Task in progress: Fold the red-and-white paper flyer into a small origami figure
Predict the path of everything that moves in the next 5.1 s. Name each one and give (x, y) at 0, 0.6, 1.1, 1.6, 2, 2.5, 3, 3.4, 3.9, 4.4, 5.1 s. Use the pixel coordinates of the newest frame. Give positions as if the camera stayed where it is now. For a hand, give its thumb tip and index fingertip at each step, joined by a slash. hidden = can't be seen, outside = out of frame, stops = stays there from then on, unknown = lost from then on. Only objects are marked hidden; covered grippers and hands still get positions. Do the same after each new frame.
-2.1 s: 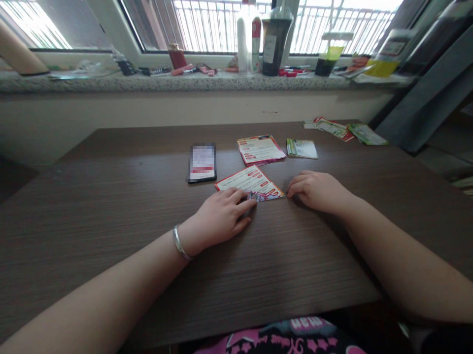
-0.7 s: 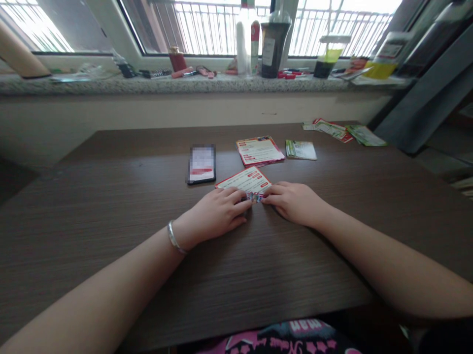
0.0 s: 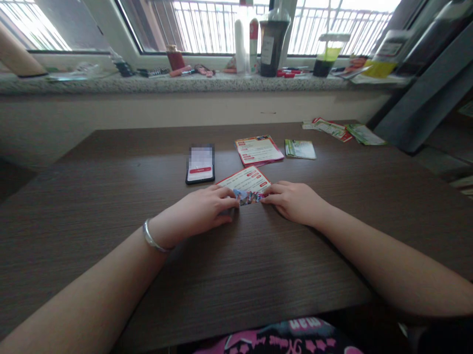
red-and-white paper flyer: (249, 186) (248, 186) (247, 187) (254, 200) (248, 209) (253, 189) (258, 190) (257, 190) (257, 188) (262, 187) (265, 190)
left hand: (232, 217)/(241, 209) (225, 214)/(234, 214) (227, 209)/(231, 205) (237, 208)/(242, 199) (239, 217)/(239, 196) (243, 215)/(244, 203) (243, 210)/(248, 205) (239, 207)/(246, 197) (241, 210)/(247, 200) (243, 224)/(254, 204) (244, 230)/(257, 201)
right hand: (272, 203)/(263, 204) (273, 203)/(263, 204) (273, 204)/(263, 203) (272, 200)/(262, 201) (271, 207)/(259, 204) (266, 219)/(257, 195) (266, 223)/(251, 200) (268, 224)/(251, 199) (271, 212)/(263, 210) (267, 208)/(266, 208) (269, 193)/(273, 196)

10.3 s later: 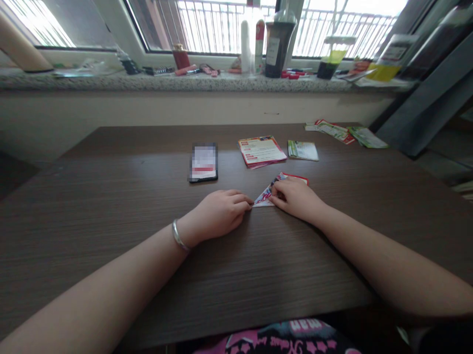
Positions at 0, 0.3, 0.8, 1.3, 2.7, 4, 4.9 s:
red-and-white paper flyer: (270, 191) (270, 192) (270, 188) (266, 180) (268, 183) (269, 183) (265, 182)
left hand: (245, 212)/(253, 211) (243, 209)/(250, 208) (249, 216)/(262, 206) (251, 215)/(258, 204) (251, 215)/(258, 206) (249, 215)/(253, 207) (250, 211)/(257, 203)
right hand: (270, 197)/(276, 200) (270, 197)/(277, 200) (269, 196)/(274, 197) (268, 203)/(260, 203) (284, 194)/(279, 195) (295, 185)/(294, 188) (272, 205)/(261, 202)

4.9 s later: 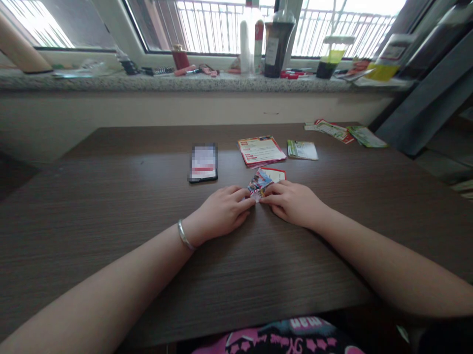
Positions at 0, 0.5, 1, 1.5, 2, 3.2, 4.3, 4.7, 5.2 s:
left hand: (250, 211)/(257, 203) (249, 213)/(256, 207) (248, 214)/(258, 203) (246, 214)/(254, 206) (234, 211)/(247, 208) (243, 215)/(256, 204) (243, 215)/(250, 208) (241, 215)/(247, 210) (246, 215)/(247, 216)
right hand: (271, 205)/(260, 202) (278, 201)/(269, 198) (271, 207)/(259, 197) (269, 206)/(256, 199) (270, 207)/(256, 200) (269, 211)/(254, 204) (292, 197)/(287, 203) (296, 196)/(293, 203) (288, 193)/(286, 194)

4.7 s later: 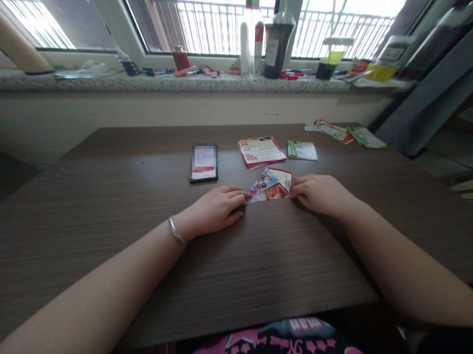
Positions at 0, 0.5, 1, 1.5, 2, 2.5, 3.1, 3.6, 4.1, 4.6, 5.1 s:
red-and-white paper flyer: (271, 186) (268, 187) (262, 193) (260, 200) (261, 200) (261, 200) (262, 202) (261, 203) (261, 201) (260, 196) (259, 197)
left hand: (242, 213)/(247, 208) (247, 212)/(248, 213) (252, 220)/(262, 197) (255, 226)/(260, 198) (252, 218)/(258, 199) (252, 216)/(258, 200) (252, 213)/(255, 193) (252, 207)/(253, 187) (251, 203)/(254, 189) (248, 204)/(254, 200) (245, 205)/(247, 195)
right hand: (297, 194)/(294, 200) (289, 190)/(287, 192) (277, 200)/(269, 194) (271, 206)/(264, 192) (275, 193)/(269, 175) (276, 196)/(273, 196) (273, 211)/(266, 200) (274, 218)/(260, 201) (272, 216)/(261, 198) (272, 206)/(265, 192) (275, 204)/(267, 195)

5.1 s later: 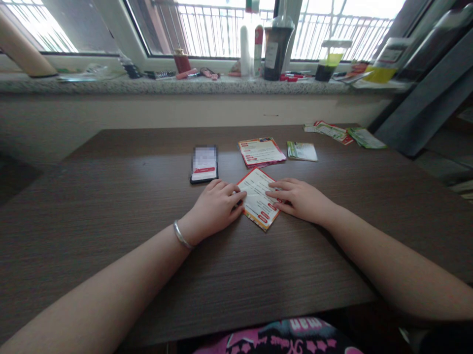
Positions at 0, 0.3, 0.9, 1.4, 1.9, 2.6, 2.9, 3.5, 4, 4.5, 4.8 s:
red-and-white paper flyer: (259, 199) (259, 199) (259, 200) (260, 188) (258, 191) (257, 192) (256, 193) (258, 189) (256, 184) (257, 193) (256, 192)
left hand: (245, 206)/(247, 196) (241, 206)/(240, 197) (236, 207)/(241, 196) (234, 202)/(237, 197) (244, 201)/(229, 202) (242, 199)/(226, 198) (236, 197)/(227, 195) (237, 196)/(234, 195) (232, 192)/(240, 193) (244, 203)/(248, 202) (244, 206)/(255, 204)
right hand: (274, 205)/(266, 196) (283, 204)/(273, 195) (287, 202)/(274, 200) (288, 198)/(283, 200) (275, 200)/(280, 202) (272, 199)/(276, 193) (274, 198)/(276, 193) (280, 193)/(280, 192) (282, 193)/(279, 193) (280, 202)/(272, 202) (273, 212)/(268, 208)

